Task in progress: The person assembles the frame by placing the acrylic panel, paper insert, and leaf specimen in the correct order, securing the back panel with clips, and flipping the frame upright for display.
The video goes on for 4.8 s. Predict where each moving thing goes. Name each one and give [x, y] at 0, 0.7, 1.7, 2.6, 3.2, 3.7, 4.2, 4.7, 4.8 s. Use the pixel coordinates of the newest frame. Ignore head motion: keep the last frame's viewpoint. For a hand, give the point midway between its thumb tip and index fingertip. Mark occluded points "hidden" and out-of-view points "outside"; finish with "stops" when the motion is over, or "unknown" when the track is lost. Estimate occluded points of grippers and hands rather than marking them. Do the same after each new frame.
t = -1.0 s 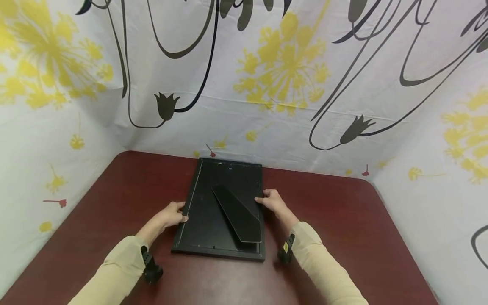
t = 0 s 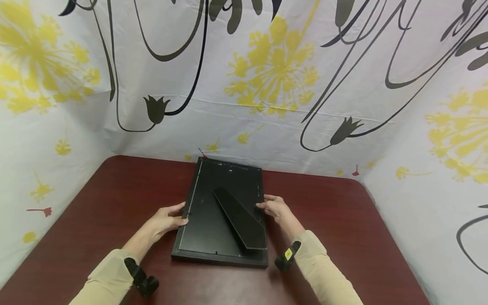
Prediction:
black picture frame with leaves: [225, 210] [230, 204] [239, 173] [242, 156] [242, 158] [242, 161] [243, 168] [246, 174] [246, 174]
left hand: [191, 214] [195, 209] [202, 183] [205, 170] [203, 173] [203, 177] [203, 184] [205, 189] [205, 189]
right hand: [265, 200] [275, 193] [286, 169] [288, 157] [284, 178] [264, 203] [267, 211] [266, 220] [266, 220]

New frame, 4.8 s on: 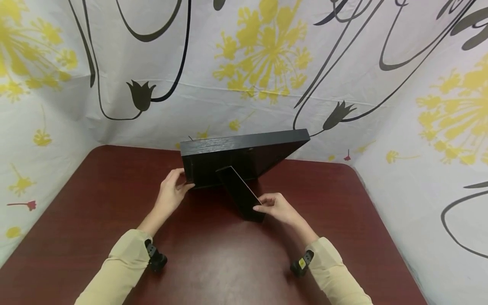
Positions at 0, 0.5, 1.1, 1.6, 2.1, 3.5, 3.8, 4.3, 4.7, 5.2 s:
black picture frame with leaves: [238, 161] [239, 162] [239, 162] [239, 161] [239, 161] [246, 170] [249, 166] [250, 164] stops
left hand: [197, 178] [197, 179] [191, 179] [191, 178] [195, 178] [203, 197] [213, 201] [229, 205] [243, 207] [236, 191]
right hand: [259, 207] [260, 208] [267, 197] [282, 169] [278, 166] [279, 159] [281, 164] [281, 178] [263, 188] [277, 179]

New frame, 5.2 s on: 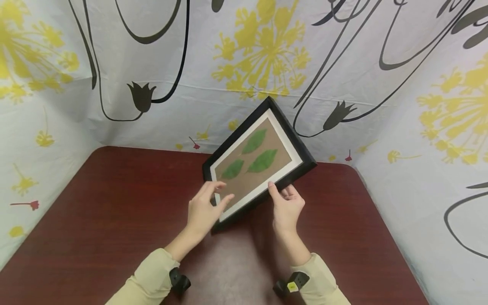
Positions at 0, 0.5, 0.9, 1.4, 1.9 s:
black picture frame with leaves: [252, 163] [249, 164] [244, 163] [236, 160] hidden
left hand: [235, 191] [213, 166] [203, 158] [193, 159] unknown
right hand: [276, 179] [286, 172] [285, 167] [281, 153] unknown

